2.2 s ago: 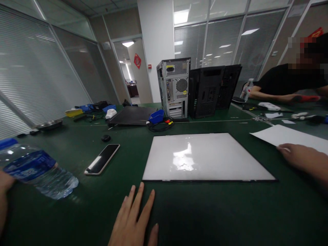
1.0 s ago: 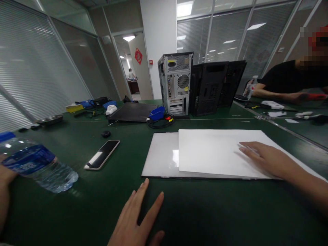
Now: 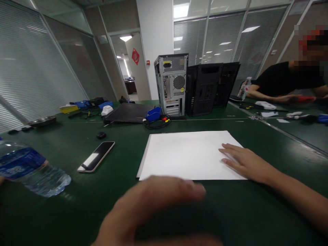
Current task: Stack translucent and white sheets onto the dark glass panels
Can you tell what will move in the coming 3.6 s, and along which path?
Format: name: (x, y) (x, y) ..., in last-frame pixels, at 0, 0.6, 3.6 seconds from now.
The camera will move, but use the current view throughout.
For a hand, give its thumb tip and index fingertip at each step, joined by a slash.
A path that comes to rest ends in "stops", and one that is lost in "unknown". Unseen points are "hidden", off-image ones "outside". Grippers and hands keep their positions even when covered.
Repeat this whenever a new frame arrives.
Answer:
white sheet: (191, 154) (192, 153) (200, 163)
left hand: (159, 212)/(181, 183) (146, 149)/(147, 140) (155, 154)/(156, 148)
right hand: (226, 162)/(219, 149) (228, 163)/(223, 147) (235, 136)/(242, 137)

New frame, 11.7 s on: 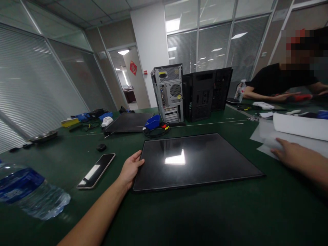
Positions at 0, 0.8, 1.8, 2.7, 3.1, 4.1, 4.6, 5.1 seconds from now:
frosted translucent sheet: (284, 146) hidden (185, 161) (189, 160) (189, 160) (189, 160) (189, 160) hidden
glossy translucent sheet: (272, 134) (272, 134) (272, 134) (287, 138) (291, 145) (218, 159) (193, 160) (184, 160)

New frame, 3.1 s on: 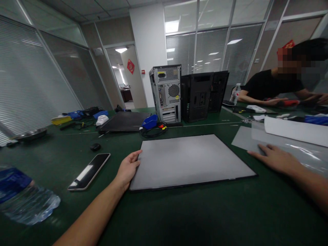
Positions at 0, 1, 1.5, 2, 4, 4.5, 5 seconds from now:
white sheet: (298, 131) (298, 131) (298, 131) (298, 131) (298, 131) (238, 144) (207, 159)
glossy translucent sheet: (282, 147) (215, 159) (190, 160) (182, 160) stops
right hand: (250, 149)/(260, 142) (225, 158)/(220, 149) (226, 162)/(225, 152) (225, 169)/(218, 154) unknown

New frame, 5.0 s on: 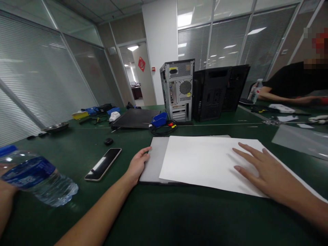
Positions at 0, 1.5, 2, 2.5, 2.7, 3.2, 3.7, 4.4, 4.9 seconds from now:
white sheet: (223, 163) (196, 161) stops
clear glossy film sheet: (302, 141) (315, 142) (313, 150) (307, 150) (308, 151) (254, 154) (228, 157) (199, 159) (195, 160)
right hand: (240, 169)/(234, 151) (281, 149)/(290, 139) (282, 153)/(285, 149) (274, 153)/(283, 147) (272, 150)/(283, 145) (250, 162)/(244, 152) (247, 170)/(237, 160) (239, 179)/(226, 161) (238, 182)/(224, 163)

